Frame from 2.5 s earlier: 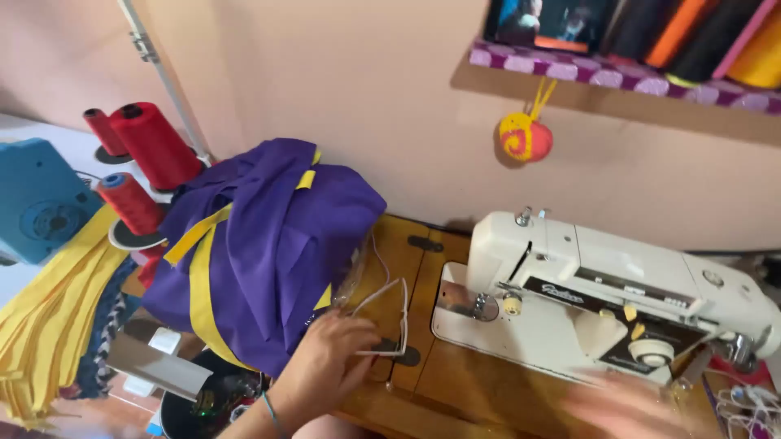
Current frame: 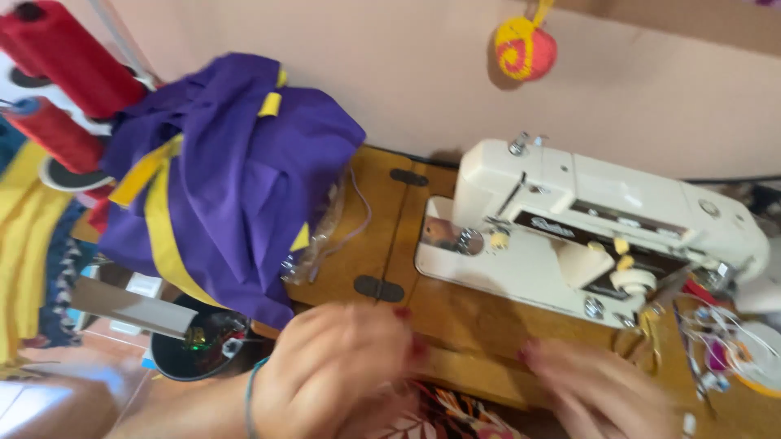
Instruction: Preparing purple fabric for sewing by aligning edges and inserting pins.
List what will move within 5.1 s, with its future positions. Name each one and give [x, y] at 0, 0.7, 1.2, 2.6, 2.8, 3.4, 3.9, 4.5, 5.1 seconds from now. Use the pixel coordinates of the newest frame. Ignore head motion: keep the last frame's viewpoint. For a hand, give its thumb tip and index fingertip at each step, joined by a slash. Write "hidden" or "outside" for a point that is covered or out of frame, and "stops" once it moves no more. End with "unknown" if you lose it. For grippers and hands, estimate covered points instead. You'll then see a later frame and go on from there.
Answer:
crumpled purple fabric piece: [220, 159] [220, 159] [220, 159] [210, 120] [178, 97] [152, 94] [146, 107] stops
stack of purple fabric pieces: [281, 183] [281, 183] [281, 183] [281, 183] [281, 183] [281, 183] [281, 183] [281, 183] [245, 195]
left hand: [407, 406]/[403, 358] [356, 280]/[350, 253] [340, 264]/[341, 235] [155, 53]/[161, 65] [90, 16]/[101, 34] [158, 64]/[152, 58] [302, 237]/[297, 197] [324, 325]/[296, 316] [270, 274]/[263, 266]
right hand: [546, 382]/[533, 358] [498, 261]/[504, 241] [495, 283]/[493, 264] [494, 279]/[491, 266] [496, 284]/[491, 269] [461, 333]/[447, 307] [387, 331]/[397, 340] [316, 220]/[304, 205] [300, 192]/[299, 192]

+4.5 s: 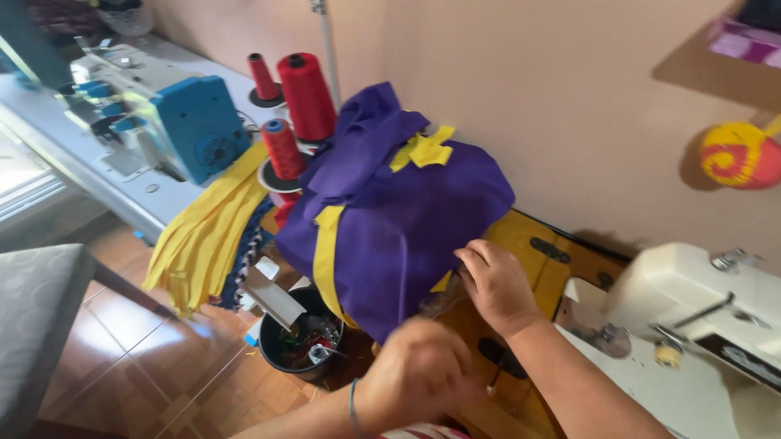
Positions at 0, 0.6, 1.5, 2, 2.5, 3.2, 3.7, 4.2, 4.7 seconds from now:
stack of purple fabric pieces: [403, 232] [394, 226] [400, 220] [405, 223] [414, 218] [414, 211] [413, 206] stops
left hand: [480, 383]/[456, 364] [413, 307]/[408, 298] [431, 298]/[418, 286] [435, 316]/[407, 305] [438, 258]/[438, 219] [417, 218]/[413, 211] [402, 222]/[419, 205] [413, 235]/[424, 221] [418, 233]/[424, 222]
right hand: [463, 269]/[457, 252] [456, 239]/[455, 239] [461, 243]/[459, 244] [464, 237]/[460, 260] [518, 207]/[511, 208] [437, 235]/[425, 222] [436, 245]/[424, 230] [432, 240]/[429, 231] [428, 240]/[428, 232]

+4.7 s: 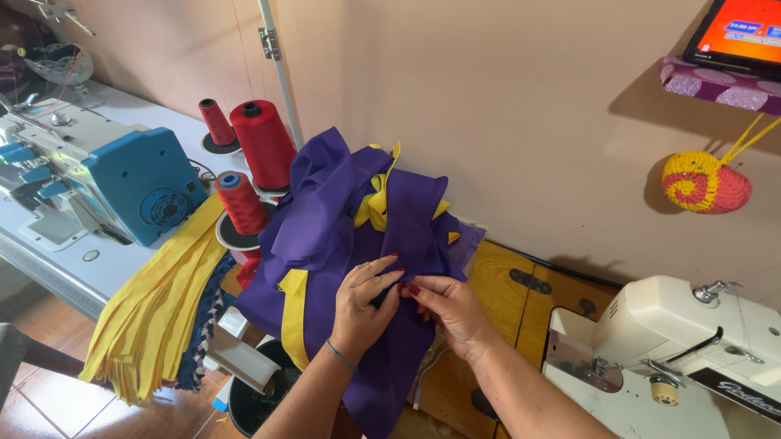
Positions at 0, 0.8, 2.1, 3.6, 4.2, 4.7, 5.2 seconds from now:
purple fabric panel with scalloped edge: [406, 311] [413, 287] hidden outside outside outside outside
stack of purple fabric pieces: [390, 256] [385, 258] [378, 304] stops
left hand: [398, 284]/[404, 272] [366, 265]/[371, 252] [351, 230]/[356, 212] outside outside [551, 436]/outside outside
right hand: [409, 289]/[408, 279] [460, 273]/[456, 263] unknown

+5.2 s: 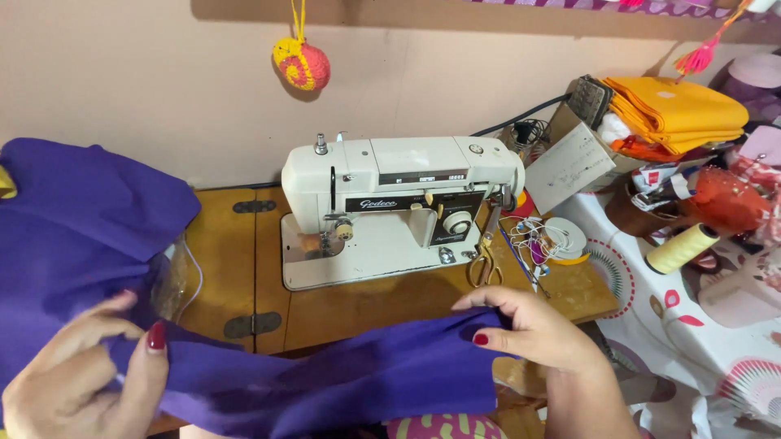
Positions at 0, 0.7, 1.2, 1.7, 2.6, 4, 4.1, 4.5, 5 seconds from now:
purple fabric panel with scalloped edge: [330, 378] [363, 333] [365, 329] [372, 338] [361, 341] [356, 311] [346, 336] [344, 345] [346, 350]
left hand: [157, 331]/[139, 391] [246, 300]/[246, 311] [253, 273]/[248, 273] [202, 418]/[210, 406] [286, 291]/[280, 271] [246, 261]/[255, 253] [246, 295]/[255, 292] [246, 367]/[262, 369] [201, 381]/[213, 356]
right hand: [471, 336]/[456, 309] [506, 262]/[508, 278] [511, 256]/[512, 252] [573, 344]/[557, 346] [471, 268]/[476, 261] [496, 252]/[502, 244] [493, 270]/[503, 264] [490, 306]/[488, 318] [491, 307]/[494, 314]

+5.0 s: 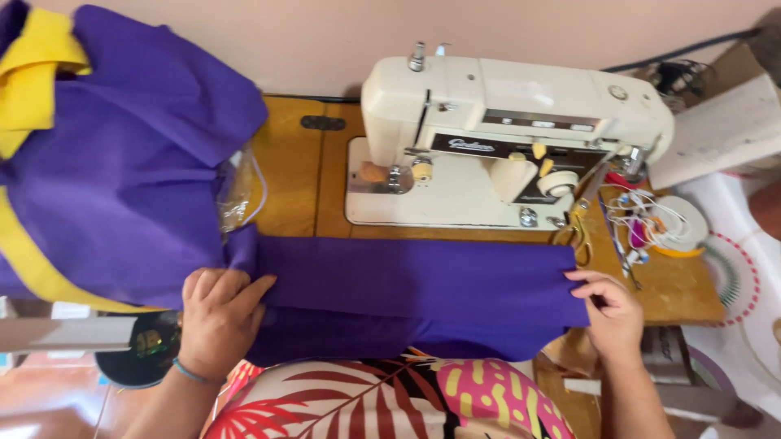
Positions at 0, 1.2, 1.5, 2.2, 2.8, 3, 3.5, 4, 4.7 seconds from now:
purple fabric panel with scalloped edge: [403, 299] [409, 351] [389, 404] [388, 291] [389, 295] [383, 300] [385, 297] [382, 297] [376, 305]
left hand: [258, 297]/[272, 276] [397, 251]/[396, 240] [241, 277]/[176, 206] [327, 212]/[328, 200] [302, 238]/[313, 230] [292, 258]/[305, 247] [382, 252]/[379, 237] [375, 237]/[359, 247] [331, 265]/[320, 235]
right hand: [573, 288]/[574, 296] outside outside [516, 237]/[521, 228] [529, 254]/[525, 243] [530, 257]/[520, 251] [510, 257]/[510, 246] [527, 237]/[521, 246] [499, 246]/[510, 250]

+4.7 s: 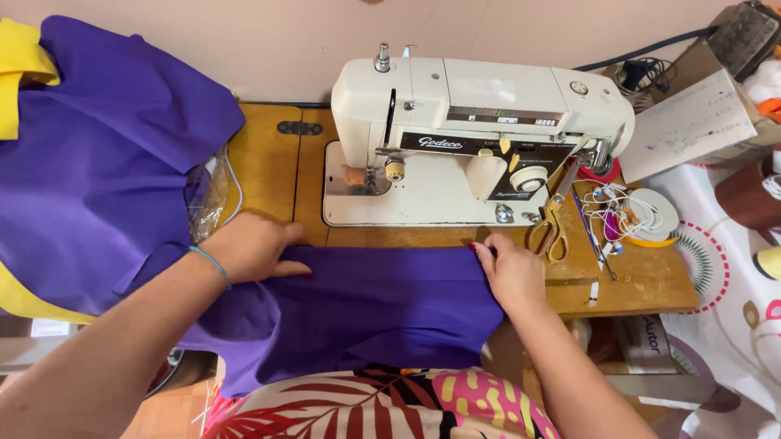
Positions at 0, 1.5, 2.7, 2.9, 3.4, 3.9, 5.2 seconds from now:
purple fabric panel with scalloped edge: [354, 311] [338, 305] [344, 306] [343, 307] [352, 310] [353, 309] [345, 310]
left hand: [307, 273]/[296, 243] [435, 255]/[431, 253] [433, 247]/[436, 246] [433, 247]/[436, 246] [432, 247]/[433, 248] [434, 252]/[438, 252] [405, 248]/[400, 249]
right hand: [475, 247]/[487, 251] [449, 263]/[450, 257] [470, 263]/[468, 242] [470, 263]/[468, 247] [500, 287]/[491, 263] [470, 283]/[479, 254] [449, 263]/[447, 240]

